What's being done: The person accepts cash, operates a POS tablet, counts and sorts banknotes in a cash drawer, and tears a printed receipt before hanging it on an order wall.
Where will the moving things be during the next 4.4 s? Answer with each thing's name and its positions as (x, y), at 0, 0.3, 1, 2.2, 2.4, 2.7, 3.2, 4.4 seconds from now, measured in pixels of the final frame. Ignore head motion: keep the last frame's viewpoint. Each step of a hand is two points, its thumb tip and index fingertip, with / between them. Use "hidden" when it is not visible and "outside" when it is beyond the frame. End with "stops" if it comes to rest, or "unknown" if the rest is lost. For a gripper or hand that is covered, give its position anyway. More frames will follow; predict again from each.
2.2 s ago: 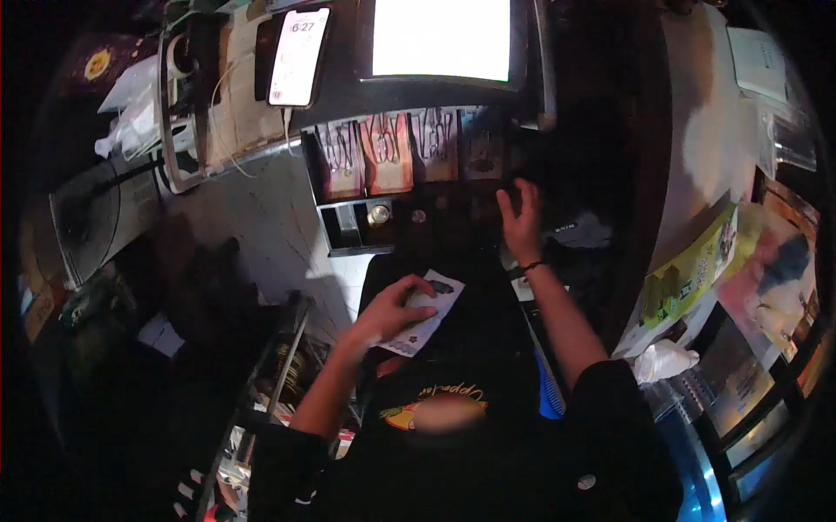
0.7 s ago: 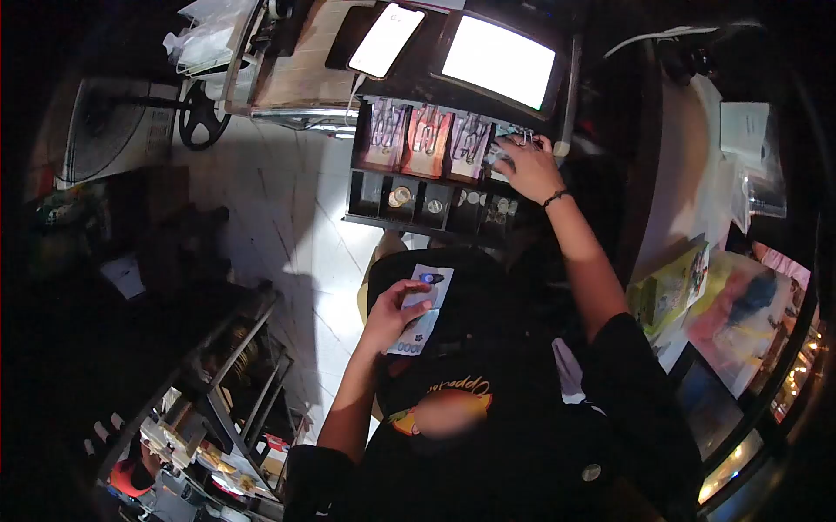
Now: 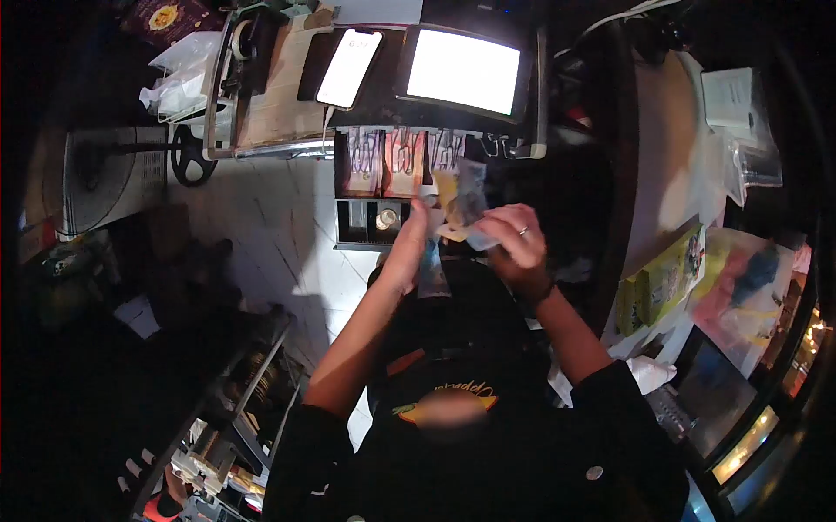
pale blue 1000 banknote: (432, 265) (460, 254) hidden hidden hidden hidden hidden hidden
stack of blue banknotes: (470, 202) (444, 202) (480, 166) (479, 161) (486, 154) (489, 157) hidden hidden
yellow 500 banknote: (448, 202) (416, 207) (319, 243) (274, 249) (288, 241) (301, 242) (287, 286) (332, 300)
left hand: (420, 197)/(440, 200) (441, 215)/(442, 208) (315, 234)/(317, 235) (267, 239)/(273, 235) (279, 228)/(287, 225) (290, 230)/(295, 225) (270, 281)/(285, 281) (311, 299)/(325, 298)
right hand: (493, 233)/(489, 215) (469, 235)/(467, 210) (483, 174)/(485, 171) (474, 197)/(476, 175) (478, 190)/(482, 163) (470, 193)/(479, 182) (480, 175)/(470, 148) (461, 167)/(456, 141)

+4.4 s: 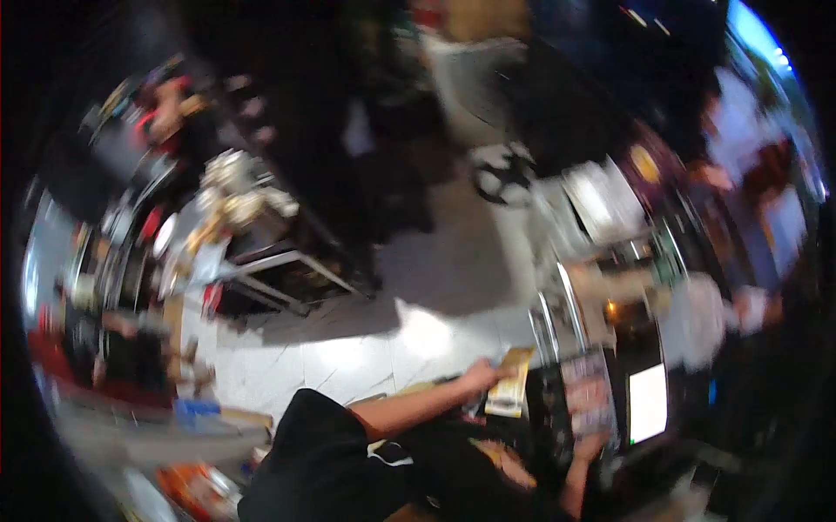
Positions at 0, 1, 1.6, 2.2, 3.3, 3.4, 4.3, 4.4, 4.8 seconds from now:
yellow 500 banknote: (509, 382) (542, 480) (550, 485) (551, 487) (557, 379) (554, 374) (539, 399) (553, 404) (579, 398)
purple 100 banknote: hidden hidden hidden hidden hidden (589, 417) (594, 417) (591, 423) (563, 396)
left hand: (514, 370)/(501, 374) (593, 435)/(601, 423) (591, 446)/(600, 441) (591, 447)/(605, 439) (566, 380)/(568, 373) (561, 373)/(563, 366) (547, 394)/(546, 398) (568, 395)/(562, 402) (575, 395)/(578, 376)
right hand: (581, 425)/(597, 416) (544, 484)/(550, 485) (553, 489)/(558, 487) (552, 491)/(562, 487) (590, 417)/(600, 418) (588, 422)/(594, 422) (599, 424)/(601, 419) (592, 429)/(596, 421) (616, 419)/(629, 413)

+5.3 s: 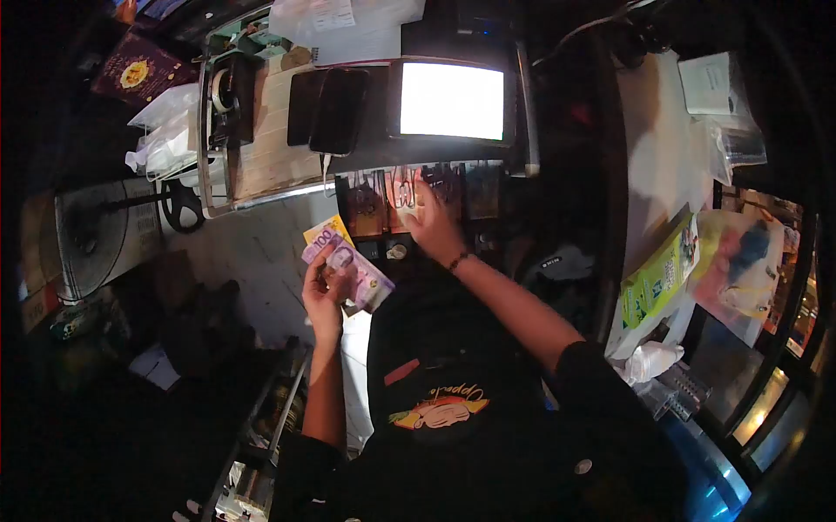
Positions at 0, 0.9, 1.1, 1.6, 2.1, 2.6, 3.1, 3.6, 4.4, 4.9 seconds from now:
yellow 500 banknote: (327, 231) (331, 244) (349, 229) (341, 174) (319, 222) (320, 215) hidden hidden hidden hidden
purple 100 banknote: (350, 269) (325, 278) (341, 268) (323, 189) (329, 235) hidden hidden hidden hidden hidden
red 50 banknote: hidden (404, 202) (399, 206) (334, 222) (326, 261) (381, 240) (382, 216) (306, 262) (331, 327) (334, 303)
left hand: (345, 267)/(331, 247) (325, 276)/(323, 250) (336, 263)/(340, 240) (331, 211)/(335, 207) (326, 260)/(313, 223) (350, 214)/(363, 201) (384, 195)/(385, 179) (299, 243)/(305, 232) (323, 313)/(337, 304) (331, 287)/(348, 277)
right hand: (406, 210)/(412, 186) (403, 202)/(400, 191) (411, 198)/(402, 190) (370, 227)/(377, 206) (360, 261)/(361, 243) (437, 252)/(434, 238) (531, 207)/(517, 199) (509, 222)/(504, 206) (393, 257)/(389, 250) (389, 260)/(386, 252)

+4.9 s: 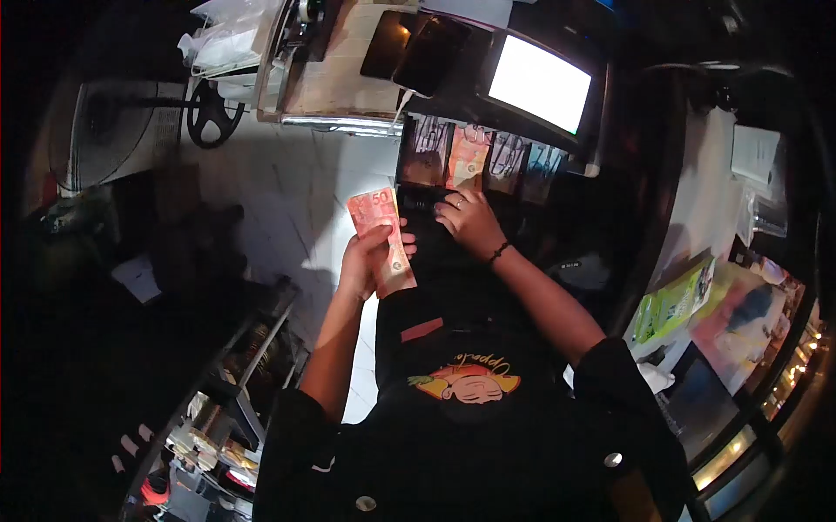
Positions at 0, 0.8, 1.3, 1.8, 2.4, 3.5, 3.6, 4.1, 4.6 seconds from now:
red 50 banknote: (383, 241) (307, 223) (330, 228) (398, 221) (363, 224) (373, 224) (377, 226) (378, 226) (397, 229)
left hand: (387, 224)/(403, 219) (307, 209)/(313, 201) (334, 213)/(339, 207) (397, 198)/(408, 211) (368, 208)/(381, 202) (376, 207)/(382, 201) (383, 209)/(387, 205) (389, 213)/(389, 207) (407, 221)/(408, 217)
right hand: (444, 214)/(442, 206) (479, 250)/(462, 222) (447, 217)/(454, 209) (404, 228)/(414, 223) (442, 255)/(436, 237) (479, 229)/(481, 222) (473, 221)/(475, 214) (457, 214)/(458, 210) (458, 229)/(456, 218)

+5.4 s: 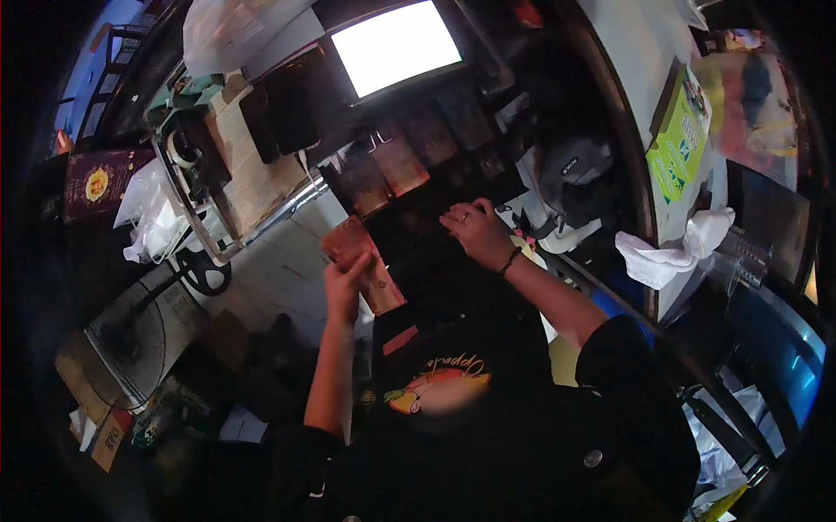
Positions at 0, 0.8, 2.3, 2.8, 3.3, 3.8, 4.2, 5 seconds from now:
red 50 banknote: (364, 265) (364, 266) (381, 175) (404, 212) (310, 226) (320, 305) (419, 380) (452, 424)
left hand: (366, 253)/(367, 246) (366, 251)/(369, 248) (373, 180)/(371, 161) (417, 213)/(413, 195) (310, 233)/(307, 219) (330, 320)/(331, 313) (427, 387)/(429, 383) (454, 428)/(460, 422)
right hand: (456, 231)/(445, 217) (469, 235)/(461, 223) (451, 237)/(433, 232) (438, 220)/(428, 199) (398, 187)/(402, 158) (450, 388)/(455, 380) outside outside

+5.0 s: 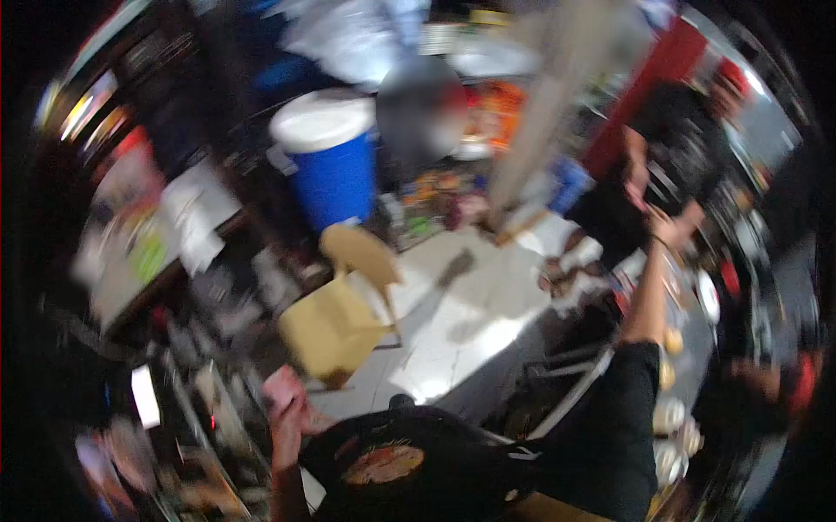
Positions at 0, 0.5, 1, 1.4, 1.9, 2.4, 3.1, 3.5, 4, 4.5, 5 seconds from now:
yellow 500 banknote: hidden hidden hidden hidden (133, 393) (113, 290) (118, 293) (114, 300) stops
red 50 banknote: (290, 395) (275, 416) (217, 446) (160, 448) hidden hidden hidden hidden hidden hidden hidden
coin: hidden hidden hidden (156, 440) (116, 362) (110, 291) (114, 296) stops
left hand: (298, 393)/(298, 386) (275, 415)/(279, 412) (211, 443)/(218, 441) (157, 443)/(160, 439) (124, 395)/(120, 391) (109, 296)/(106, 292) (121, 357)/(118, 353) (166, 422)/(153, 423) (162, 418)/(148, 424) (157, 420)/(148, 430) (199, 436)/(200, 440)
right hand: (661, 196)/(690, 194) (456, 323)/(462, 314) (268, 373)/(264, 369) (158, 443)/(153, 437) (117, 356)/(117, 356) (111, 287)/(112, 286) (116, 290)/(115, 288) (142, 370)/(139, 367) (141, 368)/(142, 363) (141, 375)/(142, 367) (134, 385)/(125, 372)

